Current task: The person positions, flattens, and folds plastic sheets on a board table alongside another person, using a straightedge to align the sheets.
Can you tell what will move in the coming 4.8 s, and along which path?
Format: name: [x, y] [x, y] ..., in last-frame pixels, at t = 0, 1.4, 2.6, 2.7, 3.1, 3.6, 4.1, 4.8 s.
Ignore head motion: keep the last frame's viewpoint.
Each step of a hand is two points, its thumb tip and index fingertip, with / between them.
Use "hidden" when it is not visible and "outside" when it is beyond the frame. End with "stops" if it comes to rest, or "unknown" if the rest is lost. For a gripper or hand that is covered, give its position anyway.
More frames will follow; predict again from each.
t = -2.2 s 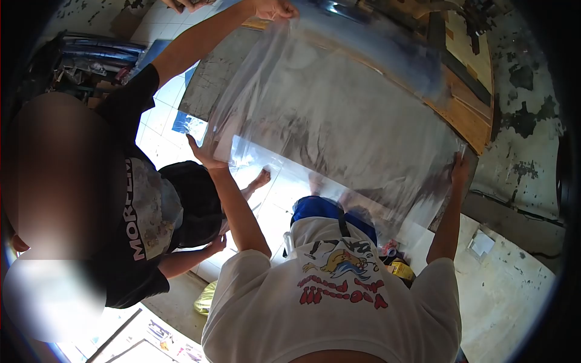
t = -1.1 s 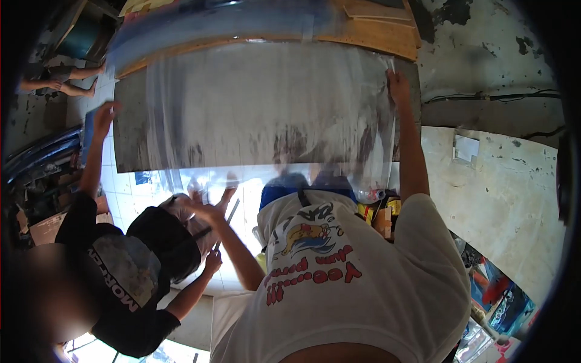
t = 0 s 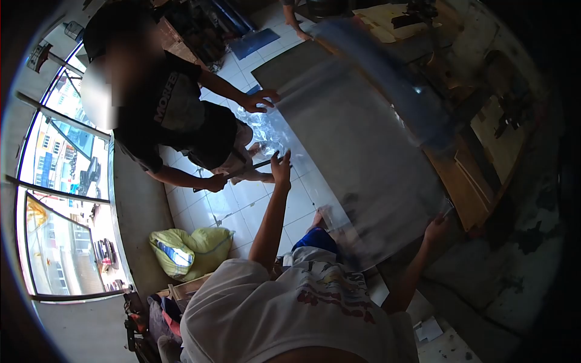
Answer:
clear plastic sheet: [350, 159] [336, 138] [353, 136] [358, 139] [355, 150] [354, 148] [353, 143] [348, 144]
left hand: [290, 152]/[281, 151] [266, 103]/[270, 99] [389, 227]/[402, 213] [398, 225]/[411, 213] [354, 134]/[354, 117] [313, 97]/[304, 83] [327, 122]/[320, 105] [299, 148]/[293, 132]
right hand: [442, 211]/[443, 216] [441, 209]/[448, 214] [444, 212]/[441, 219] [446, 211]/[442, 218] [442, 212]/[439, 220] [442, 211]/[443, 218] [442, 212]/[442, 218] [415, 239]/[424, 244]

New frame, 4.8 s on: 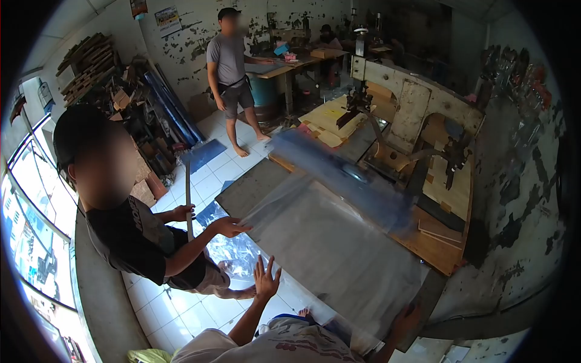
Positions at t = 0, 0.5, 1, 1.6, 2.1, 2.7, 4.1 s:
left hand: [281, 272]/[272, 258] [266, 279]/[261, 276] [279, 251]/[275, 262] [266, 303]/[269, 306] [228, 275]/[226, 277] [86, 322]/[57, 311] [95, 320]/[58, 288]
right hand: [408, 306]/[417, 305] [420, 319]/[429, 325] [424, 318]/[425, 324] stops

